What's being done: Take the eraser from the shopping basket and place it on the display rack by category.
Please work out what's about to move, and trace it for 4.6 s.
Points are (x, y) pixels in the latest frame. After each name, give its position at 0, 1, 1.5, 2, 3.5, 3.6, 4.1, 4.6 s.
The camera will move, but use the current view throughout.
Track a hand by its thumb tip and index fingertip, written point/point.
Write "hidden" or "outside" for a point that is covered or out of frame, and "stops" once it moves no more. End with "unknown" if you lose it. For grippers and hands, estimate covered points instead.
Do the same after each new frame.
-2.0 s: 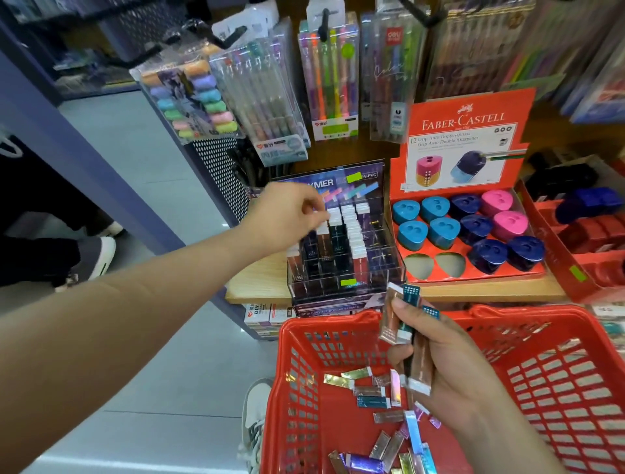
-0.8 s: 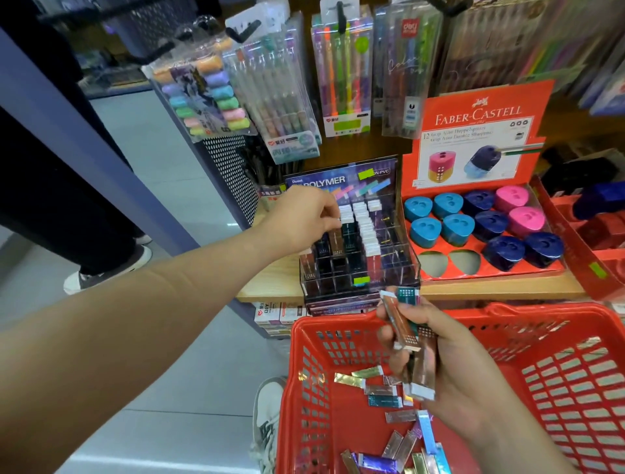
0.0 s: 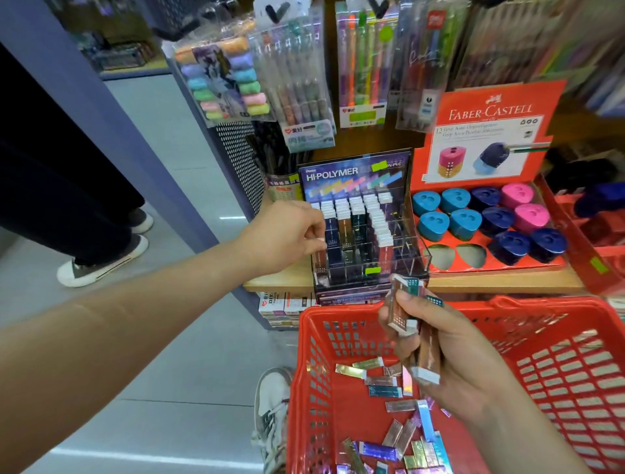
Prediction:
bunch of brown, teal and pink erasers: (415, 324) (406, 316) (397, 315) (391, 325) (455, 312) stops
teal eraser: hidden (395, 290) (390, 297) (365, 305) (367, 216) (367, 219) (365, 225) hidden
pink eraser: hidden hidden hidden (381, 298) (439, 282) (441, 282) (452, 285) (411, 227)
purple eraser: hidden hidden hidden hidden hidden hidden (433, 265) (449, 284)
left hand: (327, 244)/(318, 238) (309, 229)/(305, 226) (323, 246)/(316, 238) (379, 277)/(374, 279) (364, 205)/(368, 200) (363, 208)/(366, 204) (367, 208)/(363, 204) (398, 208)/(396, 206)
right hand: (384, 294)/(379, 291) (393, 278)/(374, 270) (394, 292)/(384, 262) (366, 311)/(350, 273) (440, 275)/(425, 256) (444, 272)/(426, 255) (446, 265)/(413, 262) (449, 259)/(424, 259)

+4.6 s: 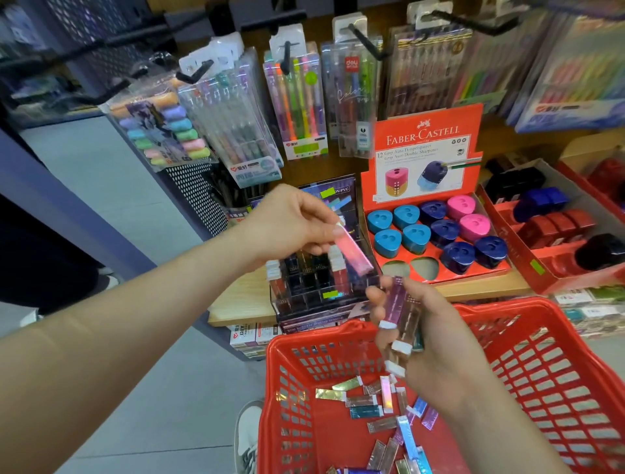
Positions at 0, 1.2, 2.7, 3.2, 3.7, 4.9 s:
bunch of brown, teal and pink erasers: (402, 327) (412, 324) (446, 303) (449, 309) (454, 312) (442, 302)
pink eraser: (353, 251) (343, 280) hidden hidden hidden hidden
purple eraser: (394, 303) (400, 296) (357, 215) (360, 222) (358, 219) hidden
brown eraser: hidden hidden (436, 290) (435, 295) (442, 299) (416, 276)
left hand: (340, 235)/(338, 232) (353, 268)/(347, 262) (352, 196)/(351, 199) (360, 201)/(358, 201) (359, 195)/(357, 195) (389, 226)/(392, 237)
right hand: (391, 279)/(369, 280) (379, 313)/(367, 297) (430, 287)/(415, 259) (434, 288)/(413, 282) (440, 298)/(422, 289) (411, 296)/(412, 282)

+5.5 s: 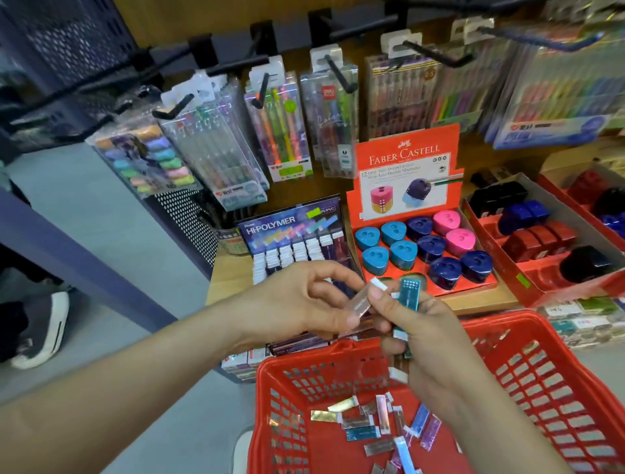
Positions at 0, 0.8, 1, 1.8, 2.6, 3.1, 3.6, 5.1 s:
bunch of brown, teal and pink erasers: (403, 323) (334, 339) (333, 336) (333, 359) (337, 367) (352, 360) (366, 361) hidden
brown eraser: (363, 300) (290, 303) (283, 311) (263, 312) hidden hidden hidden hidden
teal eraser: (407, 305) (337, 324) (338, 323) (321, 331) (312, 326) (246, 256) (273, 255) hidden
dark teal eraser: hidden hidden hidden (341, 375) (339, 369) (357, 354) (360, 346) (307, 269)
rose-brown eraser: hidden hidden hidden hidden hidden (340, 372) (381, 398) (374, 365)
left hand: (355, 325)/(363, 295) (278, 317)/(289, 293) (263, 300)/(276, 296) (267, 299)/(270, 287) (317, 318)/(314, 319) (238, 257)/(257, 249) (269, 253)/(270, 245) (289, 257)/(293, 252)
right hand: (365, 291)/(374, 293) (296, 324)/(302, 314) (291, 328)/(307, 318) (319, 327)/(305, 326) (302, 330)/(305, 327) (333, 344)/(330, 296) (352, 336)/(335, 318) (369, 340)/(374, 298)

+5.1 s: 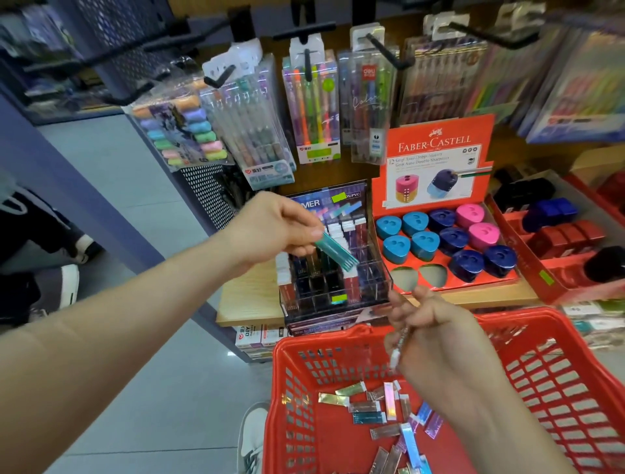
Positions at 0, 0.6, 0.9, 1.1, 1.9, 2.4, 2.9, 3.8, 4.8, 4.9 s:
dark teal eraser: (335, 250) (324, 254) (325, 257) (327, 260) hidden hidden hidden hidden hidden hidden
rose-brown eraser: (399, 347) (402, 325) (392, 305) (405, 307) (358, 301) (276, 283) (282, 285) hidden hidden hidden
left hand: (317, 238)/(322, 233) (325, 234)/(321, 233) (327, 236)/(324, 239) (333, 242)/(328, 239) (348, 278)/(351, 275) (275, 270)/(274, 260) (282, 271)/(285, 261) (378, 398)/(382, 403) (383, 434)/(370, 392) (382, 437)/(377, 401)
right hand: (395, 323)/(402, 283) (395, 304)/(386, 294) (388, 317)/(381, 289) (397, 308)/(399, 295) (358, 295)/(362, 292) (375, 304)/(375, 276) (378, 305)/(381, 268) (453, 387)/(435, 376) (410, 456)/(398, 426) (420, 462)/(404, 434)

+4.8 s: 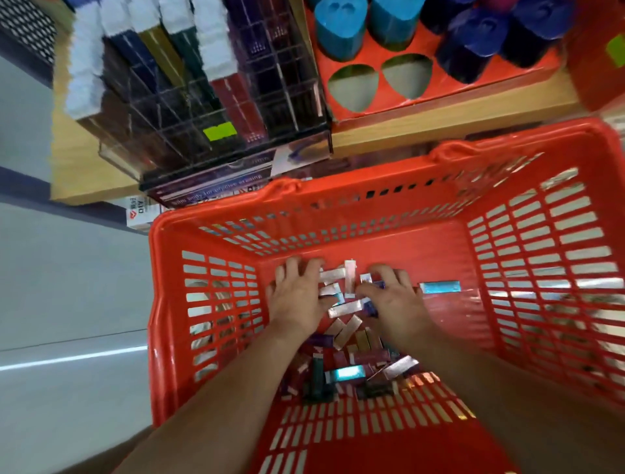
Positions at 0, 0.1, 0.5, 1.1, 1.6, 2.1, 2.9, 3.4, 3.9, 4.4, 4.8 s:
bunch of blue, pink and gold erasers: hidden hidden (388, 309) (363, 305) (360, 363) (326, 238) (314, 133) (324, 167) (329, 152) (357, 119) (333, 22)
copper-brown eraser: hidden hidden hidden hidden hidden (131, 86) outside (133, 25) outside outside outside
blue eraser: hidden hidden hidden hidden hidden hidden hidden (291, 151) (290, 134) (306, 96) outside
green-gold eraser: hidden hidden hidden hidden hidden (267, 170) (274, 323) stops
left hand: (335, 297)/(321, 257) (334, 300)/(329, 266) (338, 302)/(327, 294) (374, 282)/(352, 277) (330, 185)/(333, 255) outside/(89, 25) outside outside outside outside outside
right hand: (362, 314)/(352, 288) (373, 317)/(358, 294) (372, 299)/(375, 295) (375, 281)/(371, 284) unknown

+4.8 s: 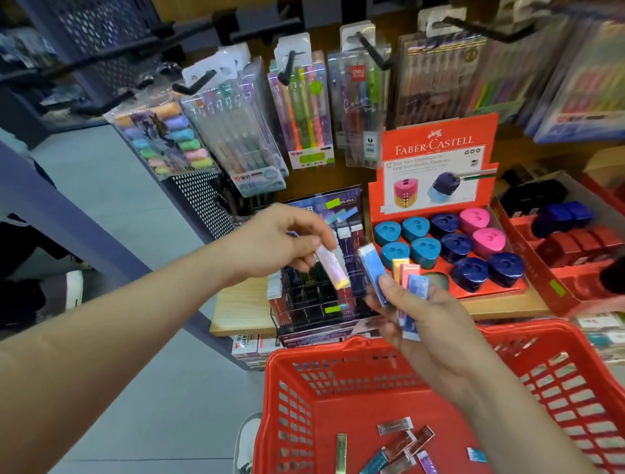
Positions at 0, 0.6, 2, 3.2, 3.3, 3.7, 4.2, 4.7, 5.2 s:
bunch of blue, pink and gold erasers: (406, 293) (410, 288) (414, 309) (406, 316) (406, 314) (391, 320) (397, 299) (393, 312) (406, 329)
copper-brown eraser: (332, 266) (368, 279) (367, 287) (351, 289) (354, 294) (347, 272) (344, 278) (300, 244) (312, 243)
blue eraser: (375, 274) (317, 235) (288, 259) hidden hidden hidden hidden hidden hidden
left hand: (317, 240)/(334, 248) (311, 215)/(307, 217) (289, 239)/(291, 233) (328, 243)/(327, 253) (340, 275)/(347, 266) (340, 249)/(338, 263) (328, 265)/(332, 263) (283, 236)/(290, 226) (297, 229)/(307, 220)
right hand: (377, 280)/(373, 280) (380, 280)/(367, 275) (378, 309)/(377, 303) (365, 315)/(368, 313) (364, 313)/(367, 311) (377, 295)/(358, 293) (354, 297)/(362, 296) (378, 307)/(368, 286) (397, 313)/(387, 323)

